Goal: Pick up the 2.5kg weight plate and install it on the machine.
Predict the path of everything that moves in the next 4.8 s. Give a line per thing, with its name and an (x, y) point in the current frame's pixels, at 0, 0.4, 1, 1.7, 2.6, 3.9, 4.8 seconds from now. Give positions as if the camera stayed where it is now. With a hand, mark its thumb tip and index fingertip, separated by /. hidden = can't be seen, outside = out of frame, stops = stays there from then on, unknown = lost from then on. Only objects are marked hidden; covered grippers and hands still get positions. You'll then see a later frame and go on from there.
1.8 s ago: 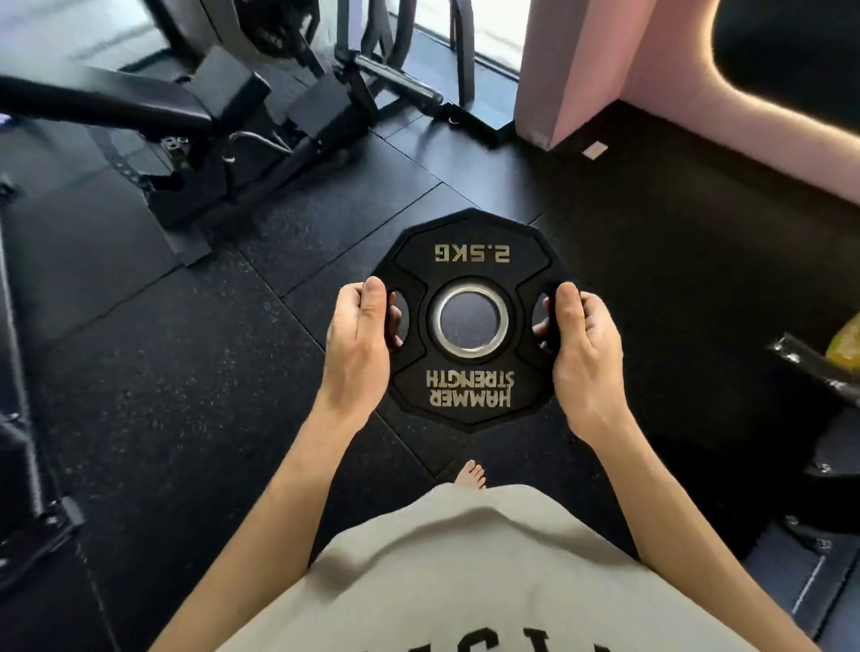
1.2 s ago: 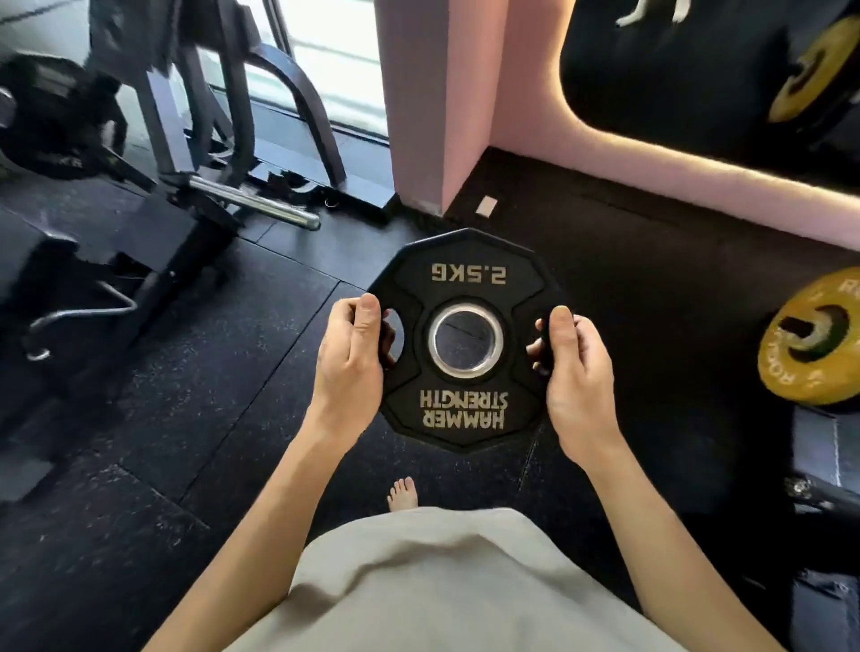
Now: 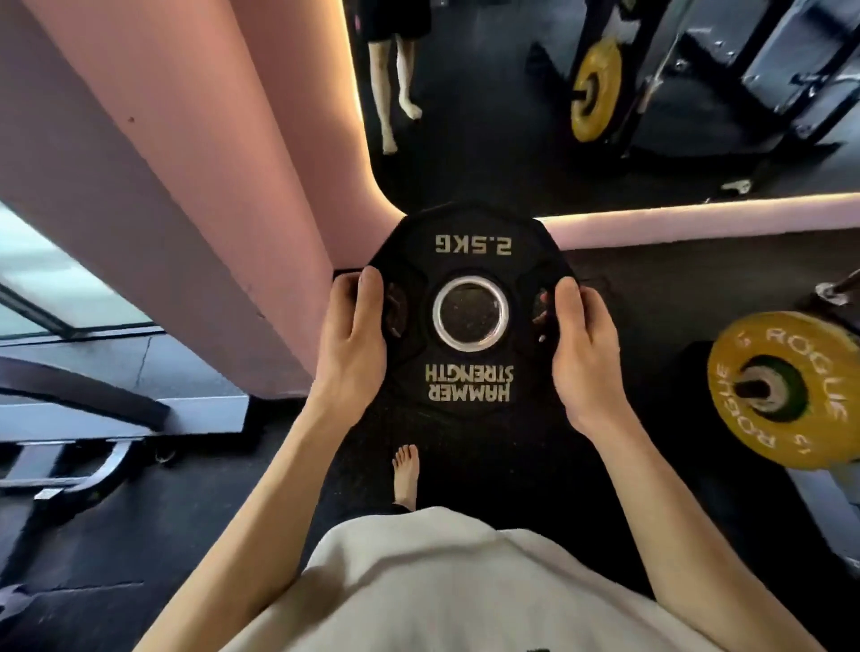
black 2.5kg weight plate: (470, 313) (576, 186) outside outside hidden hidden hidden
left hand: (372, 259)/(385, 294) (528, 119)/(535, 143) outside outside unknown
right hand: (565, 275)/(539, 291) (681, 188)/(650, 200) outside outside unknown

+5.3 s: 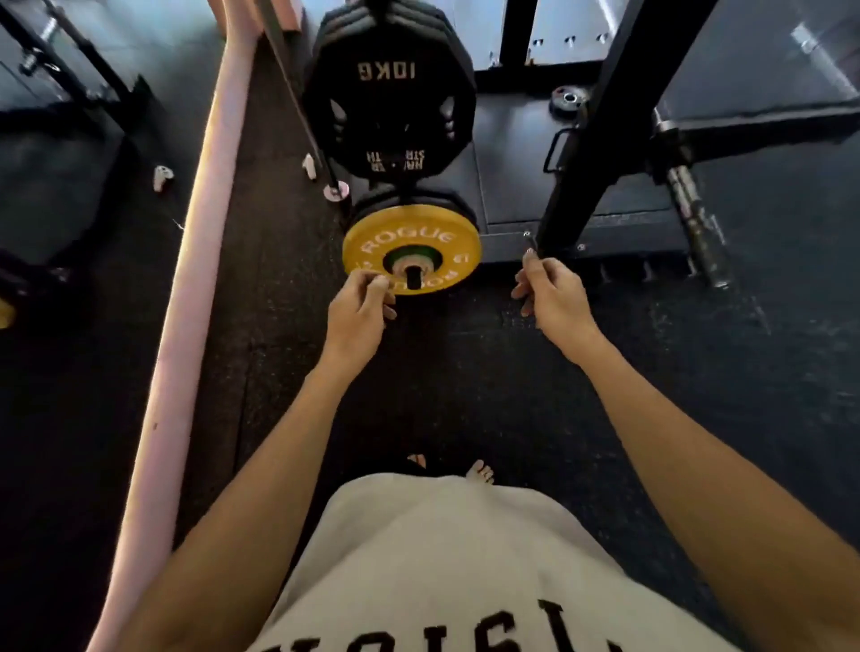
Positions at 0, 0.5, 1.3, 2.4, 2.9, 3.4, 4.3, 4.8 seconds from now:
left hand: (380, 276)/(393, 284) (394, 473)/(387, 474) (626, 472)/(612, 468) outside outside outside (819, 10)/(816, 21) outside
right hand: (528, 253)/(520, 282) (520, 500)/(523, 523) outside outside outside outside outside outside

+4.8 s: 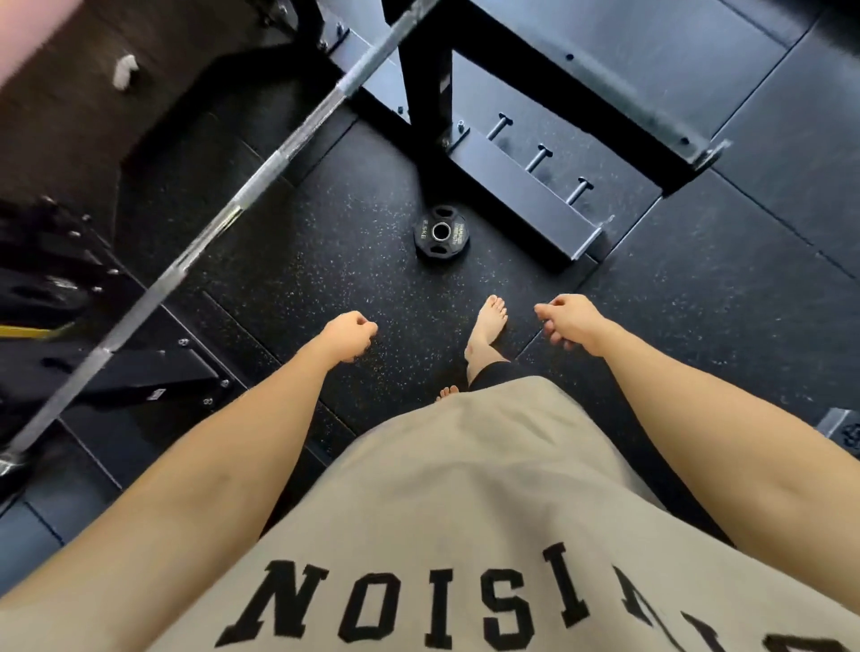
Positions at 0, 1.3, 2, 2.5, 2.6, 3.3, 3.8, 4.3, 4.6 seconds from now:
black 2.5kg weight plate: (441, 233) (441, 233) (442, 222) (467, 147) (469, 118) outside (324, 424) outside outside
left hand: (372, 326)/(372, 333) (441, 211)/(445, 202) (422, 212)/(417, 211) (426, 130)/(425, 131) (422, 105)/(422, 102) outside/(284, 4) (266, 598)/(337, 569) outside outside
right hand: (537, 308)/(539, 319) (437, 253)/(446, 262) (467, 225)/(476, 227) (509, 132)/(511, 154) (517, 98)/(520, 127) outside (244, 299)/(295, 313) outside outside

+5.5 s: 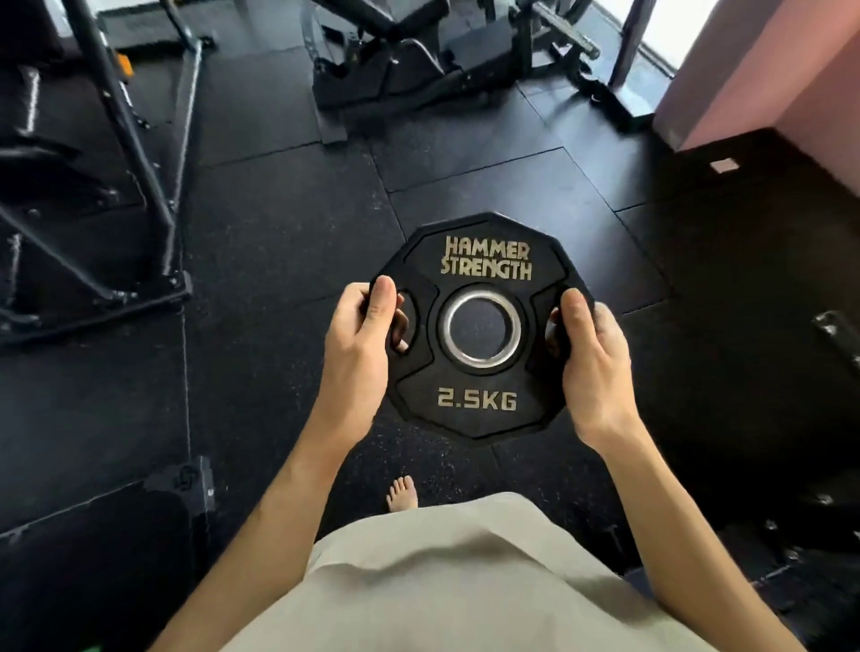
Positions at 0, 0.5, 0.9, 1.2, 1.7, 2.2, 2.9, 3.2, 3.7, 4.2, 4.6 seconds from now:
black 2.5kg weight plate: (480, 328) (598, 91) (678, 1) outside outside outside outside outside outside hidden hidden
left hand: (390, 267)/(404, 301) (554, 34)/(554, 62) outside outside outside outside outside outside outside unknown
right hand: (574, 282)/(562, 318) (675, 79)/(649, 113) outside/(718, 16) outside outside outside outside outside outside unknown

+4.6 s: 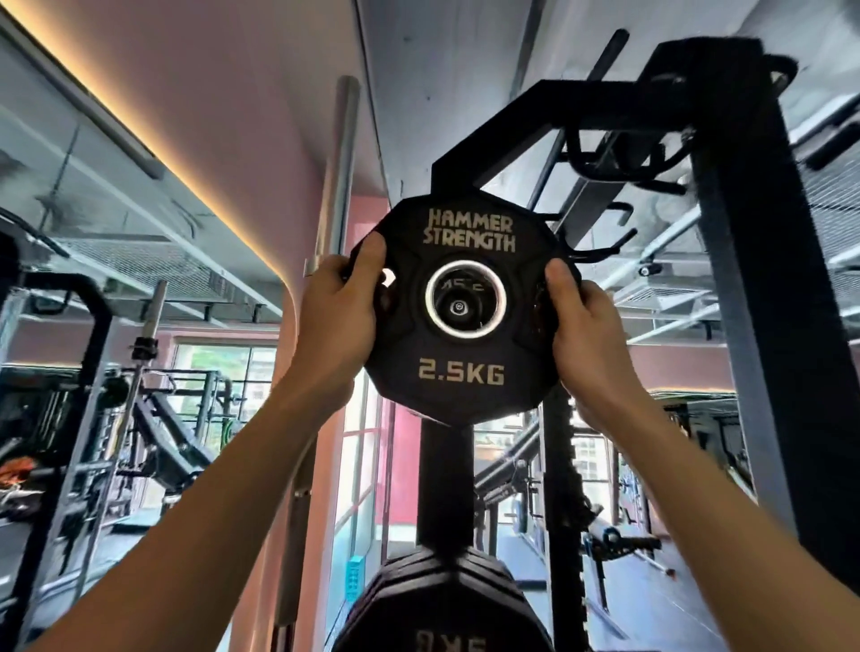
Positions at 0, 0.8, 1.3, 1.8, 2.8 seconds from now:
black 2.5kg weight plate: (465, 301) (457, 325) (455, 329) (454, 333) hidden
left hand: (375, 235)/(382, 279) (388, 278)/(374, 286) (416, 302)/(403, 322) (418, 321)/(405, 340) outside
right hand: (550, 257)/(523, 291) (521, 295)/(533, 312) (495, 306)/(498, 329) (487, 328)/(495, 344) outside

